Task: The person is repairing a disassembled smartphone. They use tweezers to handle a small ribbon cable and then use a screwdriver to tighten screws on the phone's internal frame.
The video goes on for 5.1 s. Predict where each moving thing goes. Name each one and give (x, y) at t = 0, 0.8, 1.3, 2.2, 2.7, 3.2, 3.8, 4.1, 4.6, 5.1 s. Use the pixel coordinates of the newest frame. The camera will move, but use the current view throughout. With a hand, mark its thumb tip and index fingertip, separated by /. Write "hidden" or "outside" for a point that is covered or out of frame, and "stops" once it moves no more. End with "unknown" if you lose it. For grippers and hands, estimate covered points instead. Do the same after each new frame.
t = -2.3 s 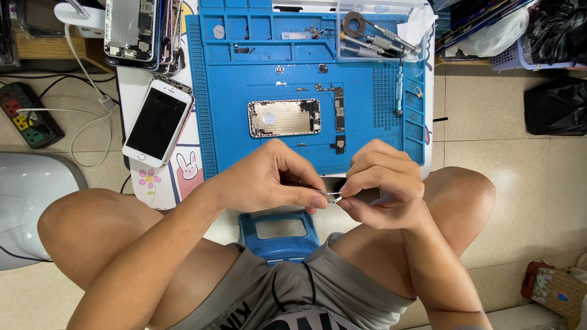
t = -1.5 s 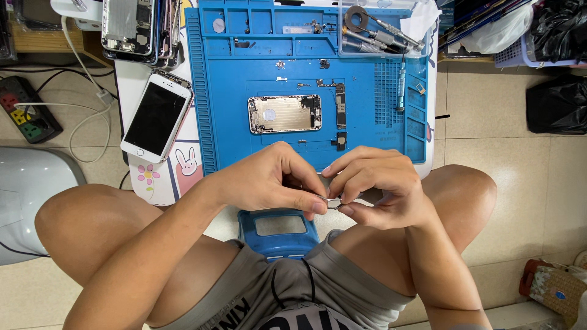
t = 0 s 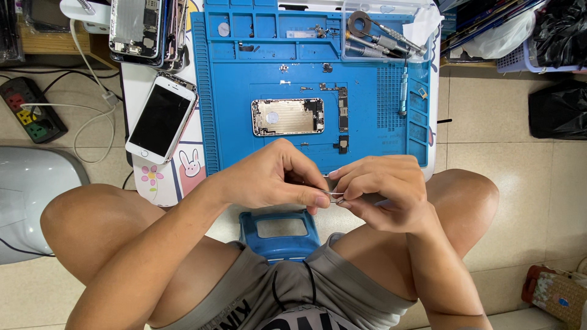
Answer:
left hand: (332, 205)/(336, 203) (330, 198)/(335, 194) (331, 193)/(335, 190) (332, 210)/(336, 208) (329, 212)/(335, 209) (329, 209)/(335, 206) (333, 206)/(338, 203) (334, 201)/(338, 198) (334, 198)/(336, 194) (334, 203)/(336, 200)
right hand: (337, 199)/(346, 201) (337, 189)/(345, 192) (338, 182)/(345, 191) (336, 206)/(346, 203) (334, 208)/(344, 206) (336, 204)/(345, 204) (337, 200)/(346, 200) (340, 192)/(346, 196) (338, 189)/(344, 193) (343, 192)/(348, 196)

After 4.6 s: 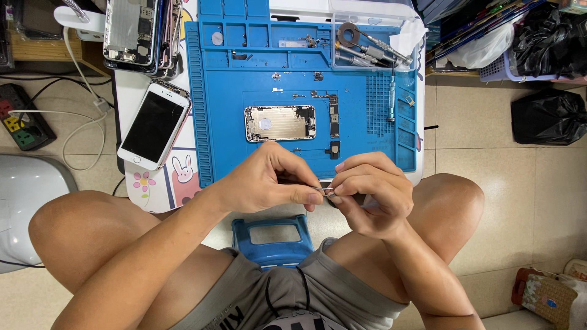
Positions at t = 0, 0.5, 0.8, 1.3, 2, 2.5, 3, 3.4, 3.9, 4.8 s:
small thin ribbon cable: (327, 192) (329, 195) (329, 192) (328, 185) (327, 163) (327, 164) (326, 162) (325, 163) (325, 163) (329, 172)
left hand: (326, 201)/(328, 198) (327, 206)/(328, 203) (325, 205)/(328, 199) (327, 198)/(329, 194) (317, 158)/(319, 167) (316, 160)/(315, 168) (313, 158)/(312, 166) (314, 159)/(312, 166) (313, 159)/(312, 166) (320, 164)/(322, 173)
right hand: (330, 192)/(336, 196) (335, 195)/(339, 199) (351, 189)/(355, 188) (342, 184)/(342, 185) (338, 161)/(338, 156) (334, 167)/(334, 157) (334, 162)/(332, 159) (334, 163)/(330, 160) (332, 161)/(328, 158) (346, 159)/(337, 165)

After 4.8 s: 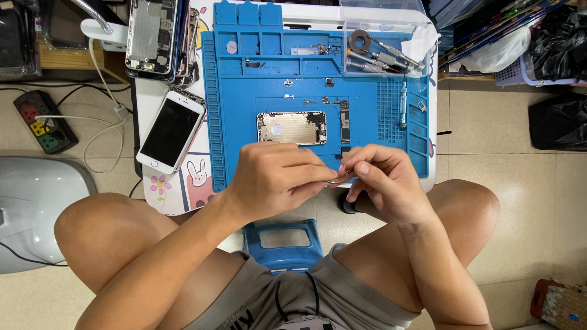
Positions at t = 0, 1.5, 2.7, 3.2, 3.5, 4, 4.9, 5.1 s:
small thin ribbon cable: (339, 179) (339, 179) (332, 174) (335, 191) (333, 192) (333, 187) (336, 192) (337, 192)
left hand: (330, 171)/(332, 179) (328, 173)/(327, 184) (320, 171)/(317, 180) (328, 180)/(319, 191) (326, 182)/(317, 189) (323, 179)/(314, 185) (321, 183)/(317, 189) (318, 183)/(318, 186)
right hand: (356, 165)/(347, 172) (348, 171)/(341, 174) (338, 178)/(336, 172) (339, 189)/(341, 195) (339, 188)/(341, 193) (340, 183)/(339, 185) (338, 193)/(345, 192) (339, 194)/(346, 192)

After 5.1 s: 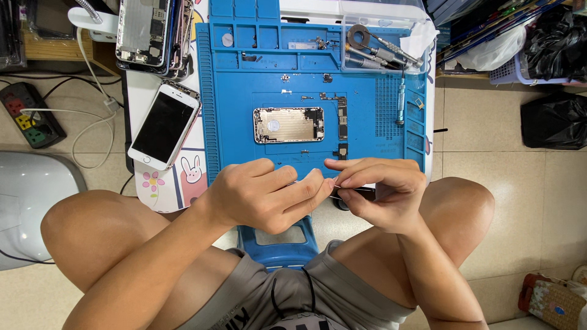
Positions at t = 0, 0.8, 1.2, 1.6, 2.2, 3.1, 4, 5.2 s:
small thin ribbon cable: (336, 190) (337, 192) (336, 191) (336, 191) (340, 193) (338, 193) (316, 138) (313, 123)
left hand: (316, 181)/(316, 184) (326, 180)/(321, 185) (327, 188)/(323, 191) (329, 186)/(320, 189) (327, 185)/(321, 187) (320, 186)/(324, 186) (319, 146)/(322, 141) (308, 132)/(323, 124)
right hand: (337, 192)/(344, 189) (338, 192)/(346, 194) (338, 199)/(345, 199) (336, 197)/(344, 198) (340, 191)/(348, 196) (341, 197)/(347, 198) (401, 60)/(402, 53) (386, 28)/(382, 23)

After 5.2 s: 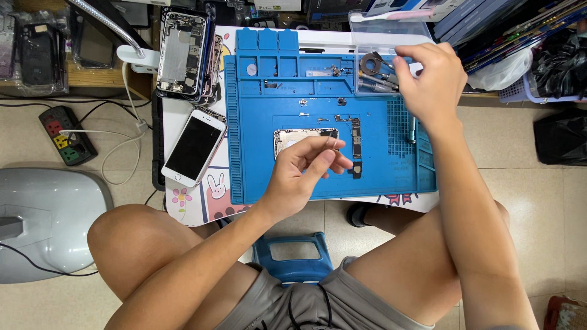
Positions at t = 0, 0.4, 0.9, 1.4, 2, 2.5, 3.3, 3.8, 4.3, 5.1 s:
small thin ribbon cable: (335, 145) (331, 153) (348, 179) (304, 135) hidden hidden hidden hidden hidden hidden
curved metal tweezers: hidden (347, 193) (386, 198) (420, 166) (375, 152) (399, 135) (388, 134) stops
light blue precision screwdriver: (413, 126) (413, 126) (413, 126) (413, 126) (413, 126) (413, 126) (414, 121) (400, 145) (353, 154) (355, 154)
left hand: (330, 153)/(344, 145) (333, 159)/(331, 155) (350, 179)/(351, 184) (303, 134)/(301, 134) (311, 152)/(311, 144) (321, 152)/(329, 149) (320, 149)/(328, 151) (318, 158)/(327, 154) stops
right hand: (399, 58)/(395, 53) (341, 194)/(341, 184) (382, 201)/(378, 192) (405, 164)/(409, 159) (361, 148)/(365, 149) (389, 128)/(393, 127) (408, 133)/(417, 126) (403, 146)/(404, 140) (346, 153)/(350, 151) (349, 152)/(353, 151)

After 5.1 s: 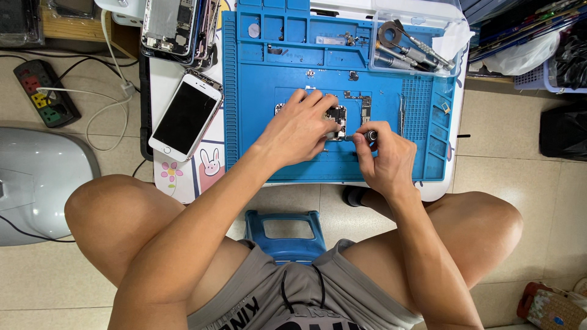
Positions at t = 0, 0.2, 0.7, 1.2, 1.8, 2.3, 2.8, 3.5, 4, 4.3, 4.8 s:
right hand: (357, 134)/(361, 133) (357, 133)/(361, 133) (357, 132)/(361, 133) (357, 132)/(361, 133) (357, 133)/(361, 134) (355, 132)/(359, 133) (352, 134)/(356, 137) (348, 133)/(350, 122) stops

